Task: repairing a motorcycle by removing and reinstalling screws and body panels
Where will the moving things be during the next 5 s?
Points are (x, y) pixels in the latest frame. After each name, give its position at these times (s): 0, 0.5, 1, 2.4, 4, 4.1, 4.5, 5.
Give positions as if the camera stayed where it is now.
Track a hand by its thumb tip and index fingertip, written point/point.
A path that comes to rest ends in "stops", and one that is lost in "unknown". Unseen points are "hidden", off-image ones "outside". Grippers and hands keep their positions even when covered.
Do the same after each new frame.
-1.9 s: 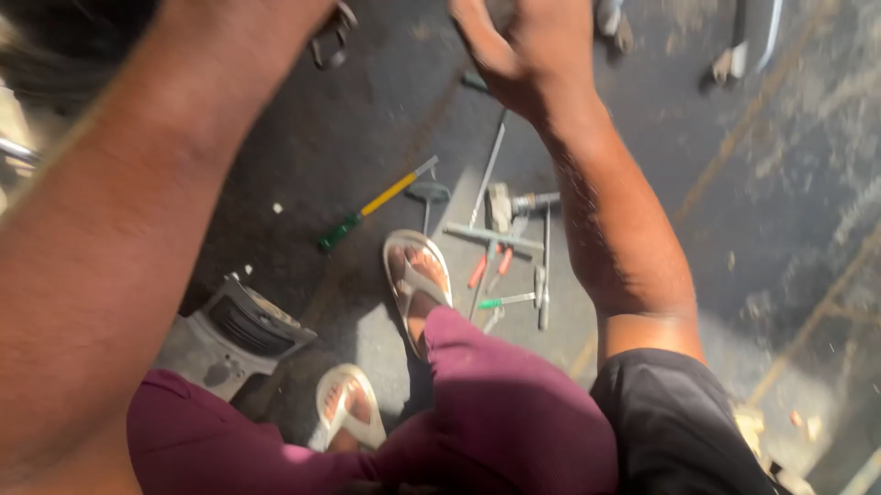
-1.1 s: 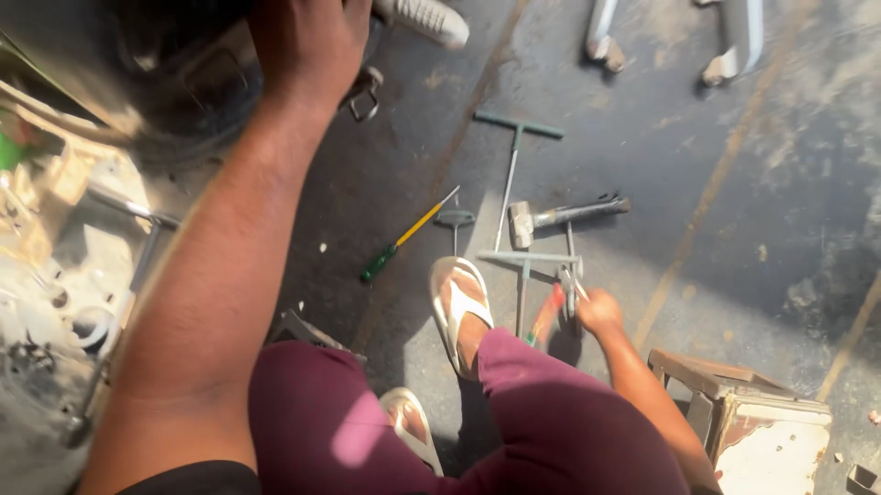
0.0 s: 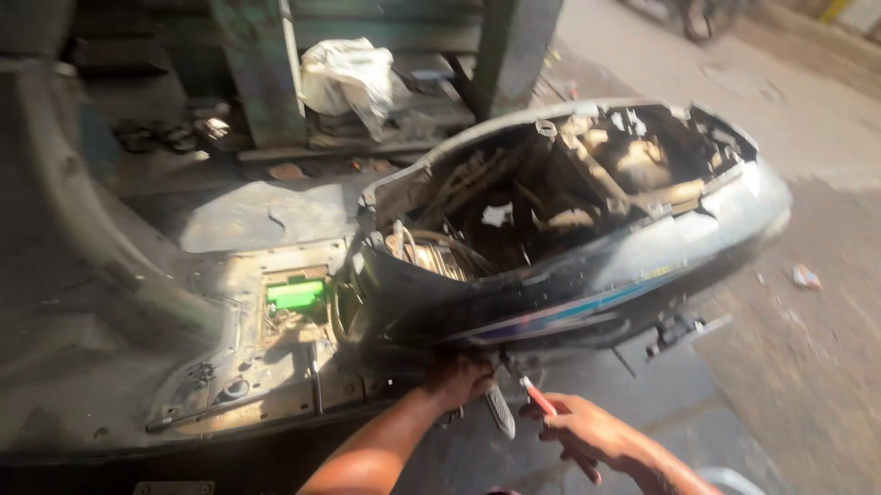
red-handled pliers: (540, 400) (550, 395) (539, 412) (499, 354) (524, 394) (525, 393) (476, 374) (473, 368)
left hand: (496, 379)/(489, 374) (503, 383)/(497, 370) (499, 384)/(496, 373) (502, 389)/(501, 376) (516, 391)/(534, 387) (513, 390)/(531, 386) (498, 375)/(517, 370) (509, 384)/(526, 373)
right hand: (551, 423)/(534, 408) (550, 407)/(540, 412) (540, 411)/(550, 418) (538, 385)/(526, 379) (568, 470)/(560, 443) (597, 466)/(588, 440) (521, 407)/(531, 415) (523, 407)/(541, 407)

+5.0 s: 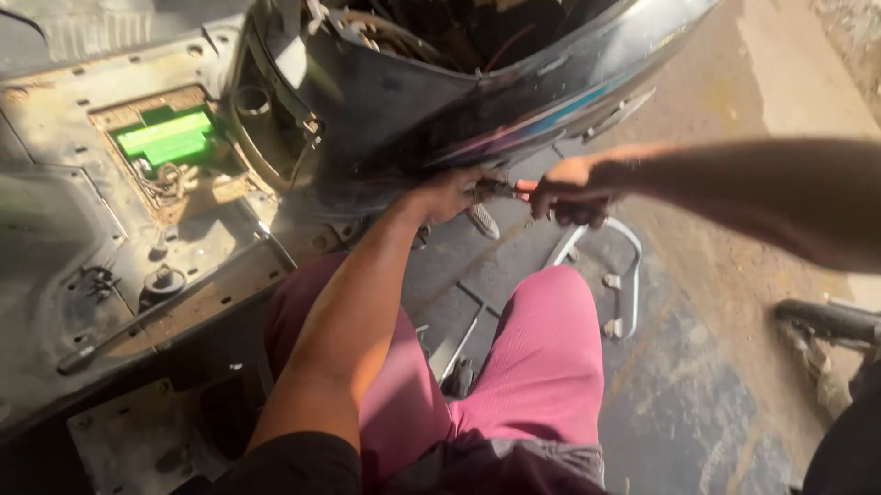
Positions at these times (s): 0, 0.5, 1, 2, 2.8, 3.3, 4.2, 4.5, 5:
red-handled pliers: (520, 191) (533, 176) (543, 195) (506, 186) (521, 203) (519, 200) (541, 303) (515, 379) (515, 379)
left hand: (493, 197)/(504, 182) (492, 200)/(493, 189) (478, 193)/(481, 181) (483, 203)/(487, 187) (463, 203)/(470, 192) (473, 208)/(473, 205) (475, 204)/(473, 203) (471, 209)/(472, 207) (456, 202)/(454, 199)
right hand: (530, 216)/(546, 211) (561, 184)/(561, 156) (559, 206)/(551, 194) (545, 211)/(514, 167) (559, 202)/(539, 189) (551, 229)/(541, 220) (530, 292)/(540, 279) (490, 196)/(504, 191) (486, 192)/(501, 180)

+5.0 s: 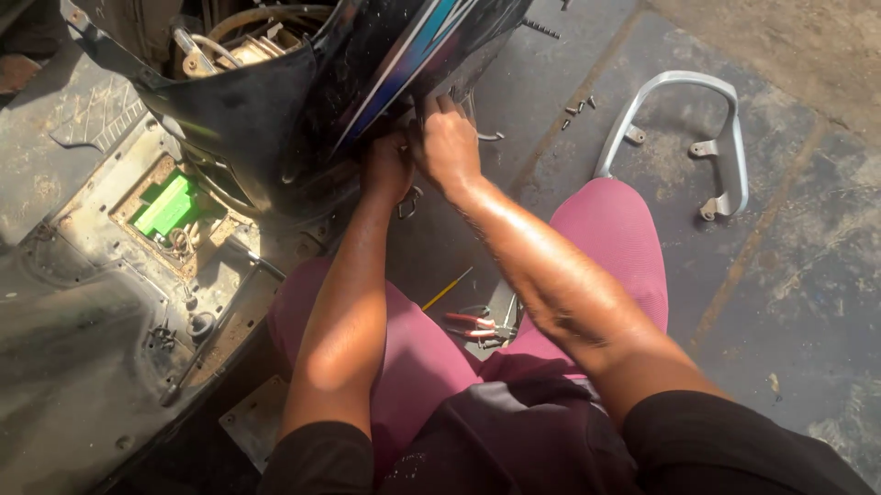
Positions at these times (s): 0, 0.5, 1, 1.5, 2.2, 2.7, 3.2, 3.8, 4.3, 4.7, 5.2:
right hand: (422, 124)/(434, 102) (424, 168)/(409, 160) (433, 138)/(448, 128) (417, 126)/(433, 100) (416, 137)/(417, 119) (421, 167)/(404, 155) (427, 126)/(433, 105) (405, 120)/(424, 125) (413, 140)/(427, 131) (423, 153)/(409, 141) (419, 136)/(429, 111)

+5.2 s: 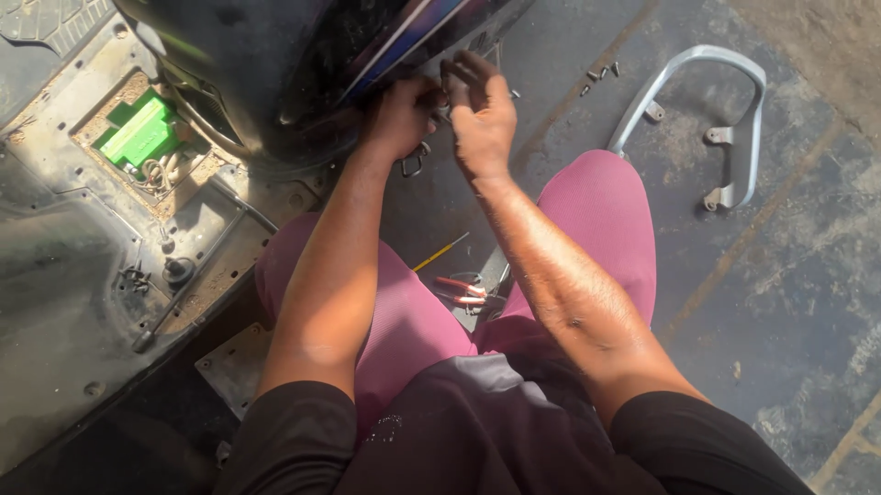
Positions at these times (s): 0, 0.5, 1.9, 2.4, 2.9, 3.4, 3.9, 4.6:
left hand: (435, 98)/(442, 90) (440, 102)/(443, 100) (422, 112)/(442, 107) (430, 106)/(443, 96) (435, 93)/(439, 87) (434, 112)/(439, 94) (436, 109)/(444, 87) (428, 101)/(438, 94)
right hand: (445, 82)/(459, 53) (465, 34)/(447, 60) (419, 96)/(448, 73) (455, 68)/(443, 60) (441, 47)/(457, 64) (439, 74)/(454, 58) (438, 82)/(432, 56) (465, 53)/(466, 41)

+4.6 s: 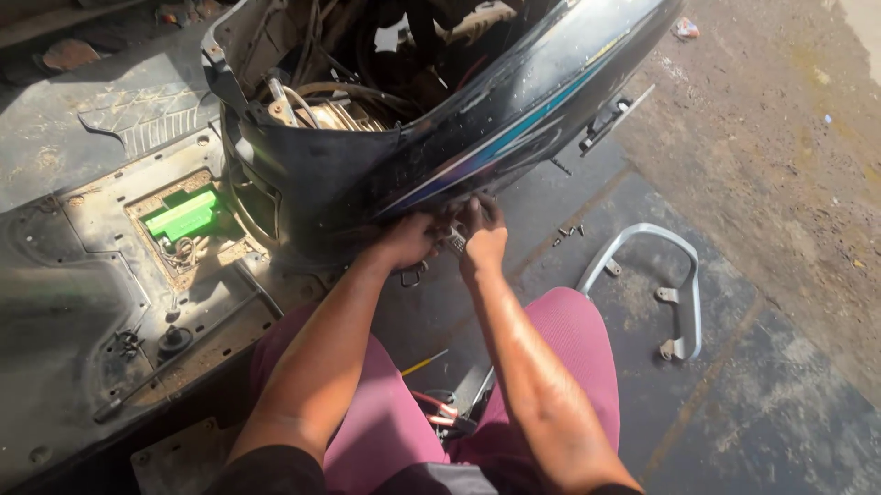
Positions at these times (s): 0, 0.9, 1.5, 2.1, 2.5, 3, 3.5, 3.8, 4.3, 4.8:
right hand: (474, 203)/(474, 194) (446, 222)/(452, 206) (444, 238)/(449, 222) (448, 209)/(448, 207) (449, 208)/(463, 199) (448, 217)/(451, 202) (451, 217)/(457, 201) (474, 192)/(453, 201) (449, 213)/(457, 197) (456, 230)/(451, 209)

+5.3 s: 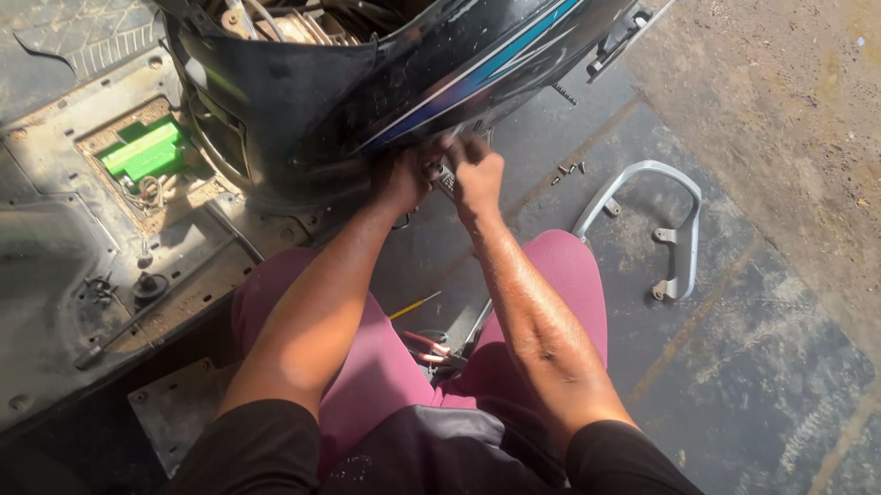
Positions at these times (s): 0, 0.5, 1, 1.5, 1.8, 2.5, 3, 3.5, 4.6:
ribbed metal footpeg: (446, 179) (446, 179) (446, 179) (446, 179) (446, 179) (446, 179) (453, 183) (452, 176) (497, 172)
silver bolt: hidden (536, 153) (545, 177) (548, 181) (545, 185) (536, 187) hidden hidden hidden
left hand: (434, 173)/(440, 154) (448, 170)/(440, 159) (437, 162)/(425, 150) (436, 171)/(422, 163) (432, 172)/(426, 156) (431, 170)/(418, 170) (429, 180)/(432, 164) (426, 166)/(418, 161) (415, 155)/(422, 172)
right hand: (449, 133)/(447, 138) (528, 153)/(518, 163) (537, 174)/(530, 184) (542, 178)/(536, 189) (539, 183)/(534, 195) (530, 185)/(527, 199) (457, 186)/(458, 191) (464, 181)/(454, 188) (512, 183)/(497, 193)

